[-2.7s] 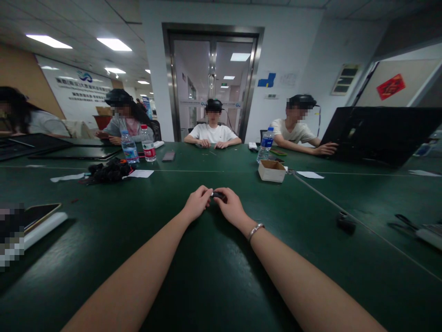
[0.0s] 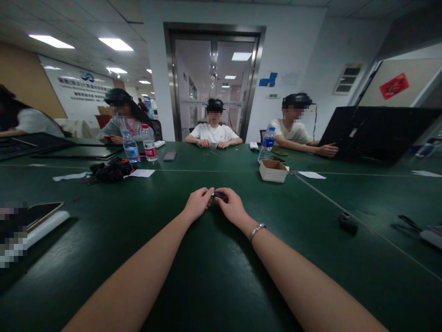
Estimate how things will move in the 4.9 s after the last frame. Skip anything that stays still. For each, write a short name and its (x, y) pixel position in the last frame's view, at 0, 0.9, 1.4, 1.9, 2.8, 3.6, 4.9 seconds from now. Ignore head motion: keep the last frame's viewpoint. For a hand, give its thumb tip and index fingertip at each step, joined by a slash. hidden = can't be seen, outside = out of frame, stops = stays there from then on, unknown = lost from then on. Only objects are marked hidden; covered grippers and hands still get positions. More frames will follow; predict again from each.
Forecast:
slim black USB adapter: (220, 195) hidden hidden hidden hidden (66, 224) (66, 224)
small black charger block: (348, 222) (348, 222) hidden hidden (211, 204) (211, 202) (217, 194)
small silver USB drive: (212, 195) (136, 206) (85, 213) hidden hidden hidden (210, 195)
left hand: (213, 189)/(211, 198) (161, 187)/(161, 198) (89, 212)/(85, 215) unknown
right hand: (217, 198)/(214, 193) (239, 195)/(237, 183) (329, 214)/(339, 205) (304, 207)/(304, 211) (209, 205)/(208, 206) (204, 206)/(206, 200) (215, 202)/(213, 190)

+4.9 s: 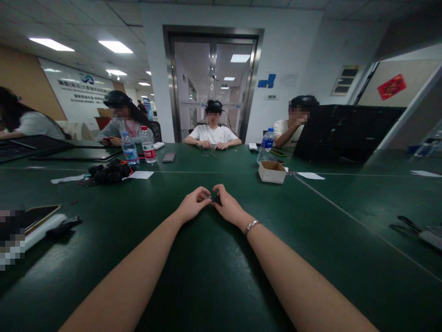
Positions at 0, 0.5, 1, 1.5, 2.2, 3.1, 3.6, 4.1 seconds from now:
left hand: (211, 201)/(211, 196) (214, 204)/(215, 200) (210, 196)/(209, 193) (211, 201)/(207, 194) (210, 197)/(207, 195) (209, 192)/(206, 198) (207, 190)/(202, 205) (205, 187)/(202, 204)
right hand: (214, 204)/(212, 192) (215, 207)/(209, 194) (213, 200)/(211, 192) (214, 189)/(216, 203) (212, 195)/(214, 202) (212, 194)/(214, 202) (213, 202)/(212, 195) (213, 205)/(214, 194)

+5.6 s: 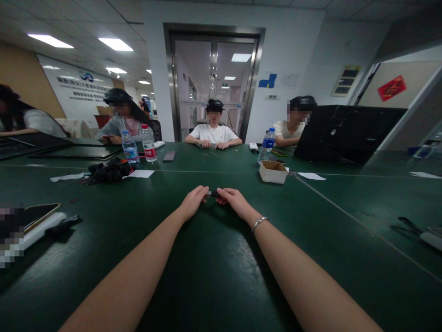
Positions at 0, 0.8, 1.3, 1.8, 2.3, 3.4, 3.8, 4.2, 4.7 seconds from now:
small black charger block: (215, 195) (215, 194) (215, 194) (215, 195) (215, 195) (215, 194) (213, 195) (215, 202) (255, 200)
left hand: (208, 190)/(209, 195) (212, 196)/(210, 194) (206, 187)/(207, 199) (210, 191)/(210, 199) (211, 192)/(211, 200) (210, 191)/(210, 196) (210, 192)/(209, 198) (213, 198)/(213, 202) (145, 202)/(140, 194)
right hand: (217, 189)/(217, 198) (217, 190)/(218, 198) (216, 190)/(217, 197) (216, 190)/(217, 198) (216, 189)/(217, 197) (216, 190)/(217, 197) (215, 193)/(216, 198) (210, 205)/(211, 203) (254, 200)/(256, 203)

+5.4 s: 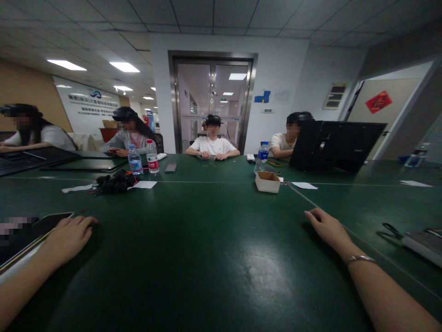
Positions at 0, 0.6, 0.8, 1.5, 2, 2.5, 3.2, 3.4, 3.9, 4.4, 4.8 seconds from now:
small silver USB drive: hidden hidden hidden hidden hidden (200, 199) (202, 199) (207, 200) (209, 202) (209, 205) (207, 206)
left hand: (90, 228)/(96, 226) (99, 223)/(102, 223) (123, 218)/(126, 218) (191, 207)/(191, 205) (202, 206)/(204, 208) (202, 198)/(205, 196) (206, 199)/(207, 195) (210, 200)/(211, 199) (212, 206)/(212, 200) (209, 200)/(206, 211) (207, 199)/(202, 215)
right hand: (305, 213)/(307, 217) (322, 211)/(318, 218) (317, 212)/(317, 219) (313, 219)/(316, 223) (309, 206)/(313, 208) (207, 215)/(204, 212) (214, 211)/(214, 205) (213, 210)/(211, 204) (215, 207)/(215, 200) (213, 210)/(212, 203) (212, 210)/(211, 203)

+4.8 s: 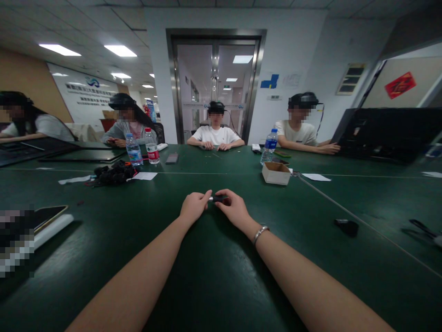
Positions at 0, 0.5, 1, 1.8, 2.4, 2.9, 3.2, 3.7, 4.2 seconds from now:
left hand: (211, 191)/(206, 208) (215, 196)/(214, 198) (214, 194)/(211, 201) (213, 192)/(211, 198) (213, 194)/(212, 201) (211, 193)/(213, 201) (212, 194)/(213, 202) (217, 201)/(214, 201) (216, 198)/(215, 199)
right hand: (217, 203)/(215, 195) (219, 201)/(218, 194) (217, 203)/(216, 195) (218, 200)/(217, 194) (219, 200)/(216, 193) (219, 193)/(218, 195) stops

